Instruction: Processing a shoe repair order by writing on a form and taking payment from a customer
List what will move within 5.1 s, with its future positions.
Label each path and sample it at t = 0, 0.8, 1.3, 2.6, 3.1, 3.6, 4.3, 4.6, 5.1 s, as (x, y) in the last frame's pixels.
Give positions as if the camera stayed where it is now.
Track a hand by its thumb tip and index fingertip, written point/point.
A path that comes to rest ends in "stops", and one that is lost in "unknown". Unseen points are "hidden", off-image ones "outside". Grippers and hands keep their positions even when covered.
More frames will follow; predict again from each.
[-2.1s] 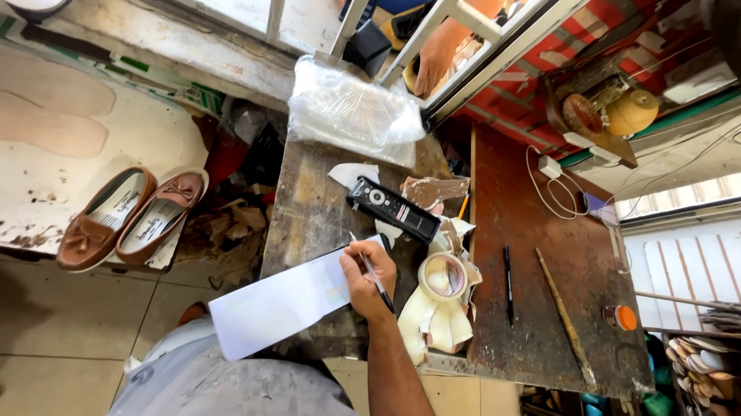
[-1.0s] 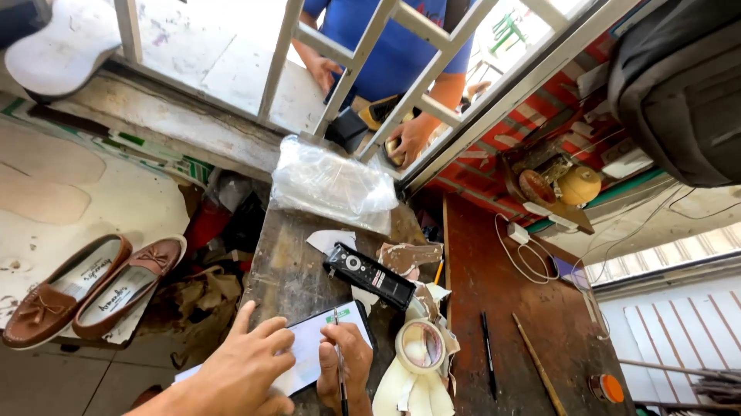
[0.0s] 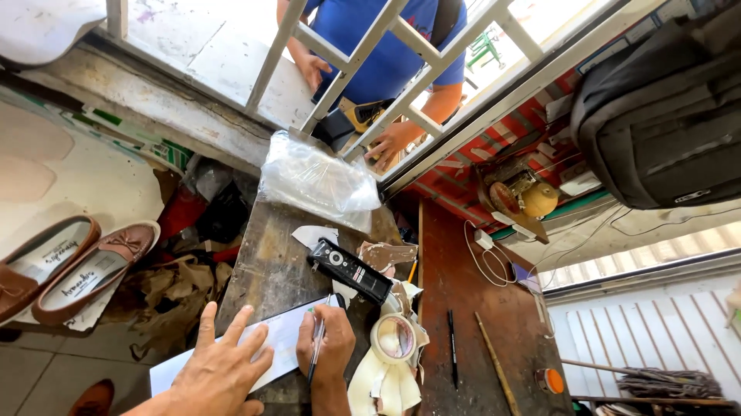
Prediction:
clear ballpoint pen with black cap: (316, 348) (350, 338) (325, 332) (321, 336) (322, 337) (310, 345) stops
right hand: (312, 313)/(313, 311) (339, 317)/(335, 314) (288, 328)/(292, 325) (292, 328)/(294, 329) (293, 329)/(295, 328) (274, 338)/(279, 339) (276, 338)/(277, 338) stops

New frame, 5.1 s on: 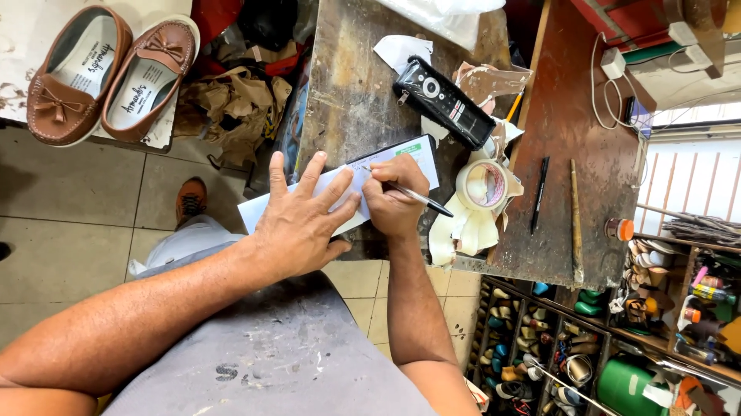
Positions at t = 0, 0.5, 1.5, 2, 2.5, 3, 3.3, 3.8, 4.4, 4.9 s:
clear ballpoint pen with black cap: (408, 192) (407, 194) (410, 192) (420, 185) stops
right hand: (372, 176)/(377, 177) (373, 174)/(377, 176) (378, 173)/(381, 177) (380, 169)/(388, 175) (381, 170)/(388, 175) (382, 171)/(387, 174) (383, 169)/(386, 172) (385, 169)/(390, 172) stops

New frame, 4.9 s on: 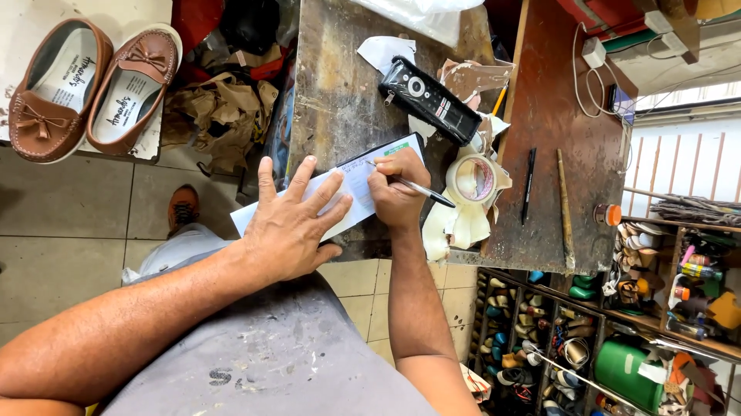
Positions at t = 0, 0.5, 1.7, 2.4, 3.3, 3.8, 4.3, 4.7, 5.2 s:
clear ballpoint pen with black cap: (411, 185) (430, 182) (424, 230) (420, 231) (421, 212) (434, 206) (446, 200) (436, 206) hidden
white receipt booklet: (329, 193) (328, 194) (343, 189) (344, 194) (354, 202) (357, 206) (361, 210) (361, 205) (337, 198)
left hand: (336, 252)/(345, 202) (335, 252)/(344, 201) (338, 231)/(319, 185) (173, 166)/(147, 143) (126, 11)/outside outside outside outside outside
right hand: (377, 169)/(383, 173) (388, 162)/(392, 169) (406, 208)/(419, 202) (408, 207)/(420, 199) (422, 181)/(436, 182) unknown

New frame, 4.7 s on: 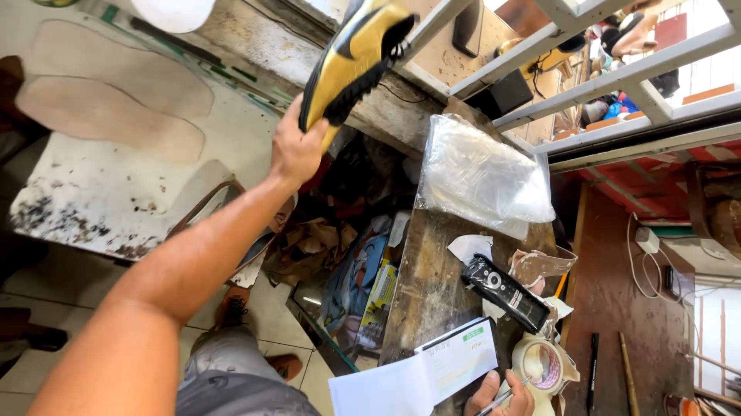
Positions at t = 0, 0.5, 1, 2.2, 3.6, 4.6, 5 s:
clear ballpoint pen with black cap: (500, 400) hidden hidden outside (335, 331) (350, 409) outside
white receipt booklet: (423, 376) (412, 391) stops
gold and black soccer shoe: (353, 64) (256, 292) outside outside outside (255, 389) (251, 321)
left hand: (323, 121)/(324, 96) (174, 325)/(168, 295) outside outside/(173, 371) outside/(227, 394) (272, 411)/(216, 344) (257, 336)/(217, 294)
right hand: (495, 371)/(508, 375) (465, 364)/(445, 361) outside/(240, 415) outside (299, 353)/(293, 328) outside outside

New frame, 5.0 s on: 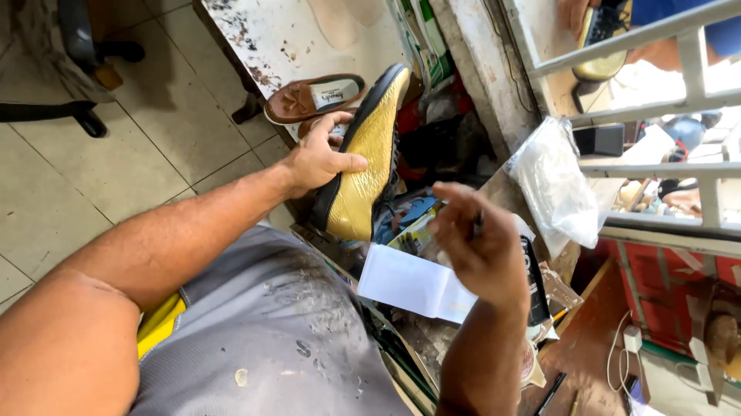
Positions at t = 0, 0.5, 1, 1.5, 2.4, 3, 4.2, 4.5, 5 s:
clear ballpoint pen with black cap: (477, 222) (495, 344) (478, 339) (474, 344) (505, 346) (500, 328) (498, 334) stops
white receipt booklet: (438, 290) (438, 290) (438, 290) (438, 290) (445, 275) (431, 281) stops
gold and black soccer shoe: (365, 156) (395, 111) (476, 41) (493, 44) stops
left hand: (369, 164)/(354, 122) (395, 105)/(390, 93) (474, 51)/(480, 47) (473, 53)/(458, 48) (445, 333)/(452, 302) (410, 331)/(446, 302) (408, 334)/(444, 304) (410, 336)/(447, 305) (415, 333)/(447, 303)
right hand: (429, 223)/(423, 202) (536, 354)/(496, 316) (502, 358)/(481, 328) (486, 364)/(473, 351) (497, 313)/(499, 318) (475, 297)/(482, 303) (481, 302)/(484, 305) stops

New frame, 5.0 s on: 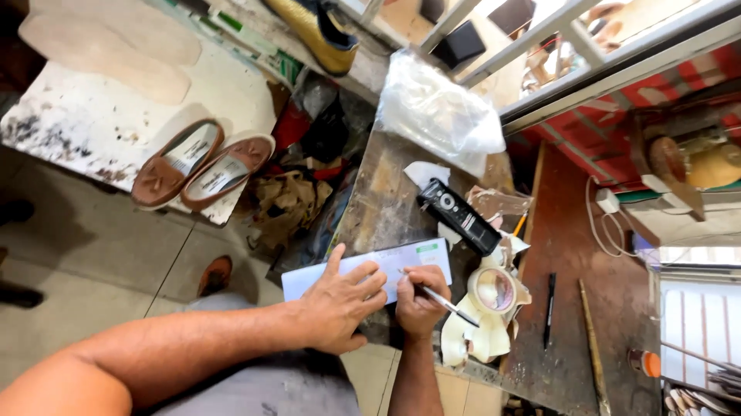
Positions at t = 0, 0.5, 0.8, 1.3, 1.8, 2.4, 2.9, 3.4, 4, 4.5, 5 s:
clear ballpoint pen with black cap: (439, 298) (481, 317) (429, 294) (424, 296) (441, 291) (435, 291) (437, 296) (447, 297) (449, 309) (441, 293) (437, 296)
white receipt booklet: (367, 276) (358, 281) (359, 281) (358, 281) (359, 281) (359, 282) (360, 282) (363, 284) (356, 283) stops
right hand: (408, 275)/(410, 279) (443, 288)/(448, 299) (394, 274)/(401, 279) (397, 274)/(400, 277) (410, 271)/(415, 276) (403, 274)/(408, 277) (406, 274)/(409, 277) (411, 279)/(417, 285) (428, 272)/(433, 280) (411, 273)/(417, 278) (409, 274)/(413, 280)

